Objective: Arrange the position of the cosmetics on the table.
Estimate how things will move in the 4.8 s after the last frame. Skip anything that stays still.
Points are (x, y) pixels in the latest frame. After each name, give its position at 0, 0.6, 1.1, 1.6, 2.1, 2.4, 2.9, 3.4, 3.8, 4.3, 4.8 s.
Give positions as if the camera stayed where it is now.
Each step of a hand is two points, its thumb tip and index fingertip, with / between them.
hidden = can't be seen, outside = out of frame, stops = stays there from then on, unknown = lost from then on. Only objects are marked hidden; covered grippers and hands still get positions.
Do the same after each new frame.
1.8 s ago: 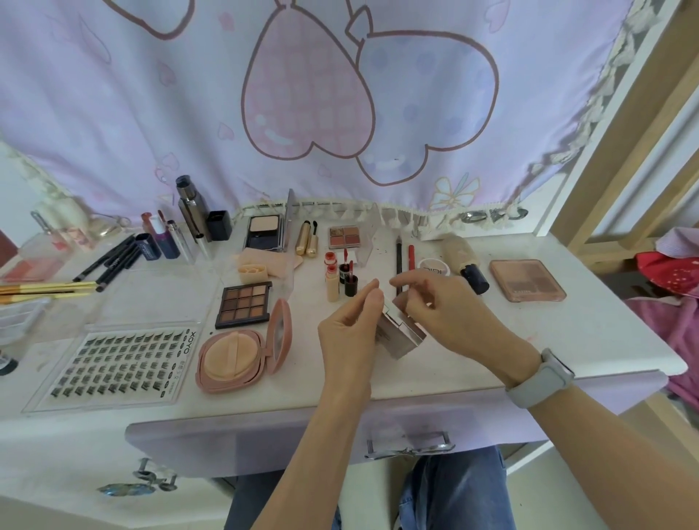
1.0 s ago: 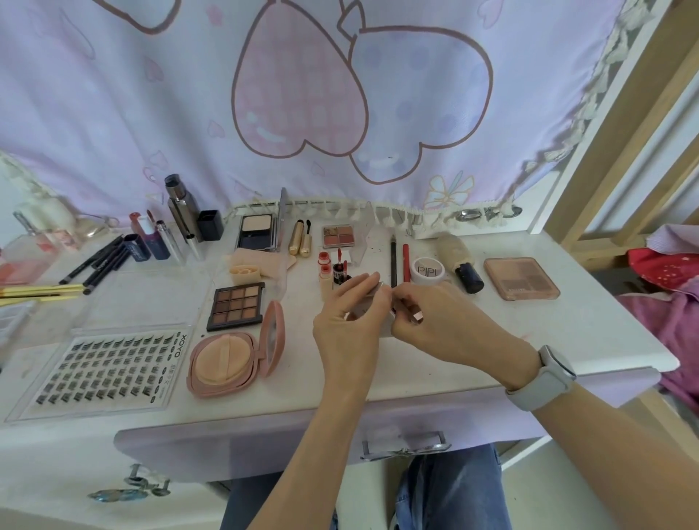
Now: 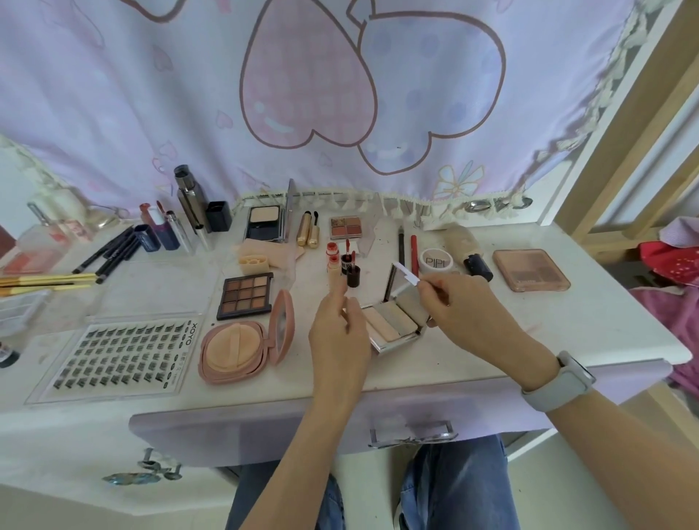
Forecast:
silver mirrored powder compact: (395, 317) (368, 313) (366, 311) (360, 307) (353, 304) (353, 303) (320, 313) stops
black makeup pencil: (401, 249) (401, 249) (401, 249) (401, 249) (403, 285) (412, 285) (475, 255) (571, 250) (552, 272) (502, 260) (429, 289)
clear pencil cap: (401, 227) (401, 227) (401, 227) (401, 227) (400, 245) (401, 247) (405, 247) hidden hidden hidden hidden
left hand: (354, 298)/(347, 269) (351, 350)/(355, 322) (356, 343)/(348, 316) (345, 344)/(336, 311) (336, 347)/(333, 315) (342, 334)/(333, 302) (389, 310)/(396, 276) (487, 271)/(481, 275) (483, 293)/(494, 310) (412, 341)/(432, 295) (409, 333)/(408, 329)
right hand: (417, 281)/(427, 309) (392, 286)/(385, 297) (394, 293)/(385, 299) (406, 279)/(397, 277) (396, 315)/(408, 316) (416, 308)/(411, 307) (498, 251)/(490, 248) (597, 208)/(576, 229) (573, 218)/(558, 240) (538, 262)/(527, 257) (432, 331)/(427, 306)

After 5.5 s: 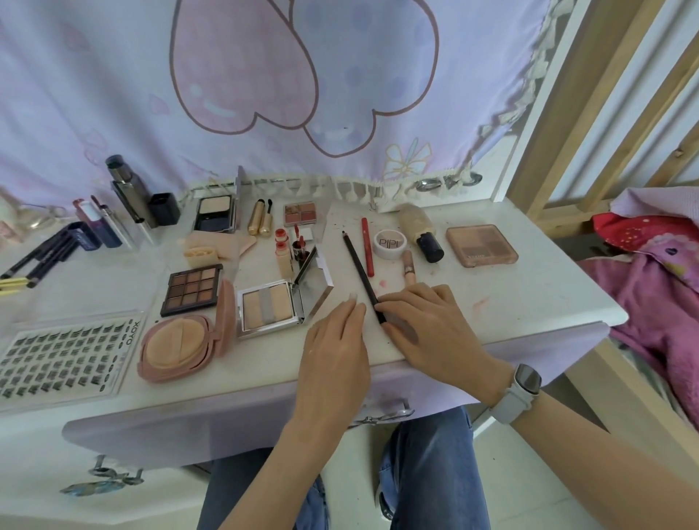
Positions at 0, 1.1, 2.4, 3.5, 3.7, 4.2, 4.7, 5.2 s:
black makeup pencil: (363, 275) (340, 264) stops
red eyeliner pen: (368, 251) (369, 244) (422, 237) (389, 293) (370, 321) (370, 300) (381, 293) (391, 251)
red eyeliner cap: (365, 224) (364, 227) (389, 230) (439, 254) (416, 261) (358, 255) (352, 256) (352, 256)
left hand: (350, 345)/(357, 313) (381, 331)/(358, 303) (375, 328)/(360, 296) (394, 276)/(414, 295) (376, 312)/(390, 305) (366, 322)/(379, 296) (383, 286)/(386, 279) (388, 328)/(397, 306)
right hand: (384, 321)/(378, 309) (366, 268)/(370, 264) (471, 236)/(450, 241) (446, 238)/(449, 244) (423, 260)/(424, 258) (375, 245)/(370, 246) (400, 302)/(410, 305) (410, 263)/(412, 264)

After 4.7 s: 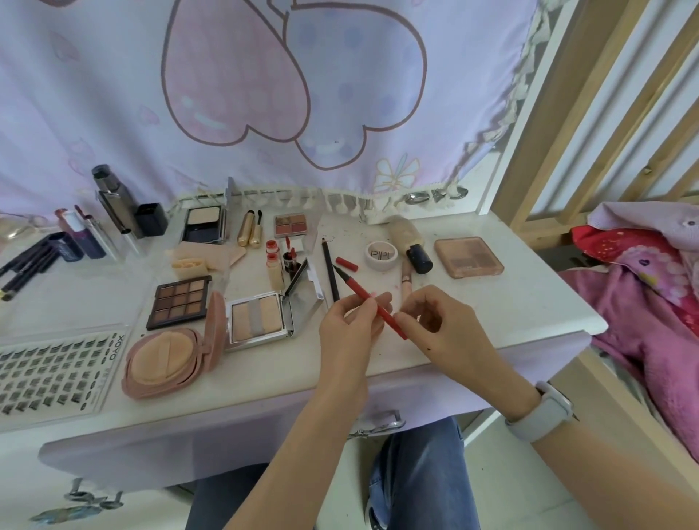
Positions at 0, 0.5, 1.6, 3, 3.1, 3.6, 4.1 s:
red eyeliner pen: (372, 305) (382, 265) (359, 263) stops
small white concealer jar: (381, 258) (381, 258) (375, 254) (372, 223) (372, 222) (361, 214) (359, 221)
round jar lid with black lettering: (381, 251) (381, 251) (374, 251) (385, 216) (385, 215) (389, 201) (384, 234)
left hand: (374, 298)/(377, 291) (379, 339)/(388, 318) (376, 354)/(380, 345) (399, 248)/(388, 202) (398, 246)/(380, 197) (375, 240)/(367, 198) (369, 235)/(361, 218)
right hand: (391, 314)/(401, 316) (400, 275)/(402, 276) (379, 260)/(368, 233) (374, 223)/(362, 206) (375, 226)/(369, 188) (375, 203)/(365, 199) (376, 245)/(384, 222)

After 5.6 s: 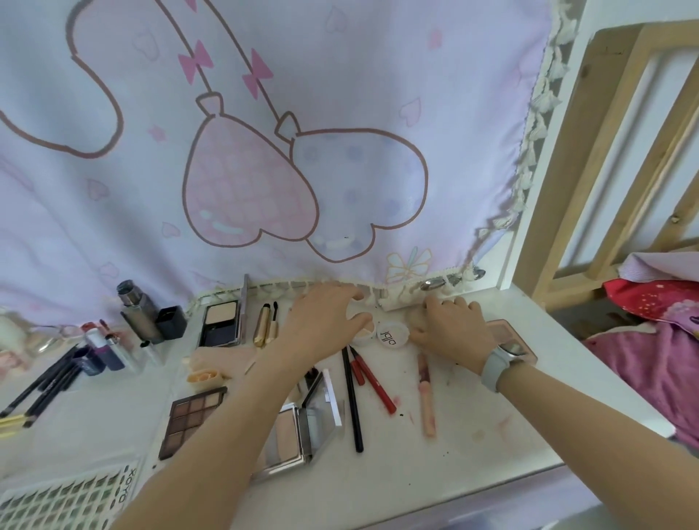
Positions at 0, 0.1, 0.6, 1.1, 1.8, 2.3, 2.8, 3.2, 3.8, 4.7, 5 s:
beige foundation bottle: hidden (419, 319) (424, 356) (425, 355) (412, 355) (437, 371) (432, 358) (432, 360) (425, 361) (433, 361) (430, 361)
black foundation cap with wand: hidden hidden (478, 354) (463, 316) (440, 310) (445, 321) (453, 314) (458, 324) (469, 276) (477, 277) (502, 260)
left hand: (369, 309)/(364, 285) (373, 313)/(370, 283) (411, 369)/(405, 327) (418, 372)/(411, 347) (405, 371)/(403, 351) (447, 388)/(446, 365) (439, 379)/(437, 365) (438, 379)/(440, 365) (431, 378)/(429, 349) (439, 377)/(435, 349) (434, 378)/(432, 355)
right hand: (411, 329)/(428, 312) (417, 333)/(426, 302) (443, 326)/(429, 272) (465, 305)/(451, 302) (440, 303)/(425, 292) (438, 306)/(421, 311) (450, 308)/(438, 303) (433, 297)/(453, 310) (467, 267)/(446, 252) (485, 269)/(460, 255) (514, 257)/(491, 236)

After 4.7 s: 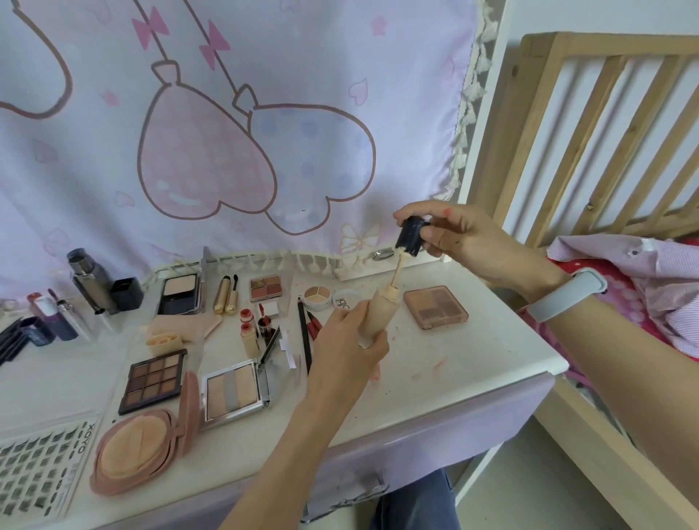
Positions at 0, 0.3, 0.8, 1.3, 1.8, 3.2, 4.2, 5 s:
beige foundation bottle: (378, 314) (376, 314) (359, 289) (374, 270) (378, 276) stops
black foundation cap with wand: (412, 236) (434, 223) (455, 245) (452, 267) (443, 268) (394, 286) stops
peach lip gloss tube: (376, 373) (376, 373) (376, 373) (376, 373) (376, 373) (376, 373) (380, 331) (395, 332)
lip gloss cap with applicator: (374, 331) (374, 331) (374, 331) hidden hidden hidden (410, 322) (427, 326)
left hand: (383, 327)/(380, 305) (379, 328)/(378, 310) (374, 302)/(370, 302) (384, 281)/(375, 278) (389, 287)/(365, 280) (371, 303)/(365, 286) (374, 332)/(369, 323) (374, 326)/(365, 332)
right hand: (420, 231)/(398, 216) (444, 222)/(424, 202) (459, 248)/(455, 236) (452, 274)/(440, 261) (442, 275)/(434, 262) (412, 301)/(402, 306) (411, 305)/(407, 321) (439, 306)/(426, 321)

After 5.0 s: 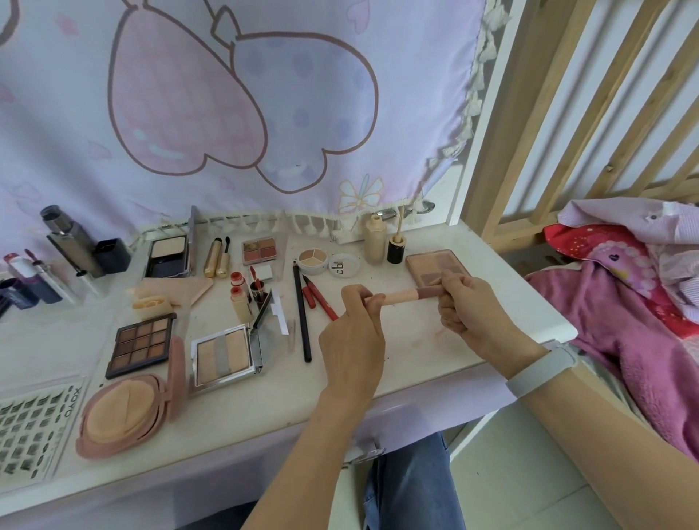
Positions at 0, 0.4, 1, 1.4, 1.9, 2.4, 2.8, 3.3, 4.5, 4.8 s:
peach lip gloss tube: (395, 297) (405, 299) (402, 305) (402, 305) (398, 302) (399, 299) (371, 274) (351, 272) stops
lip gloss cap with applicator: (430, 292) (434, 287) (419, 297) (421, 297) (421, 293) (450, 278) (433, 258) (374, 265) (368, 274) (368, 274)
pink eyeshadow palette with translucent lid: (436, 269) (436, 269) (436, 269) (436, 269) (436, 269) (436, 269) (436, 269) (436, 269) (433, 267) (438, 301)
left hand: (373, 291)/(364, 297) (403, 302)/(383, 319) (383, 303)/(374, 330) (385, 302)/(374, 327) (381, 305)/(371, 326) (384, 299)/(380, 312) (377, 283)/(377, 282) (352, 270)/(350, 272) (363, 302)/(341, 273) (383, 321)/(378, 296)
right hand: (443, 271)/(429, 286) (447, 261)/(430, 282) (426, 297)/(410, 287) (424, 301)/(413, 285) (424, 299)/(409, 281) (457, 279)/(455, 274) (424, 268)/(427, 263) (371, 272)/(366, 259) (424, 286)/(422, 266) (424, 315)/(427, 288)

